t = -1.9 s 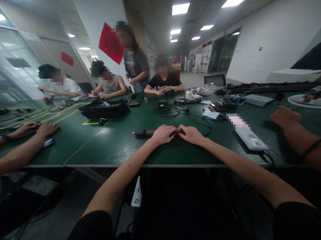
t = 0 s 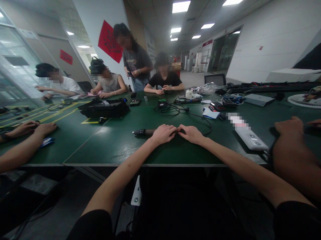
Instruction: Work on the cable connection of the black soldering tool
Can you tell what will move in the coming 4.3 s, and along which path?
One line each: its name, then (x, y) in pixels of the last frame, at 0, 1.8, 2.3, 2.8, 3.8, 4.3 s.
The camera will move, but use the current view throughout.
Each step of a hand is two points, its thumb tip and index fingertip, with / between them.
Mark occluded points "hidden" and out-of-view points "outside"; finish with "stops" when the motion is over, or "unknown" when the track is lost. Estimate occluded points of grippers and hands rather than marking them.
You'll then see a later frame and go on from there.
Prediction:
black soldering tool: (150, 133) (102, 134) (102, 134) (120, 134) (156, 141) (156, 141)
black power cable: (204, 118) (162, 123) (163, 123) (181, 132) (205, 123) (205, 126)
left hand: (175, 134)/(176, 132) (125, 125)/(121, 125) (124, 125)/(120, 124) (143, 130)/(142, 128) (178, 146)/(181, 142) (180, 146)/(181, 143)

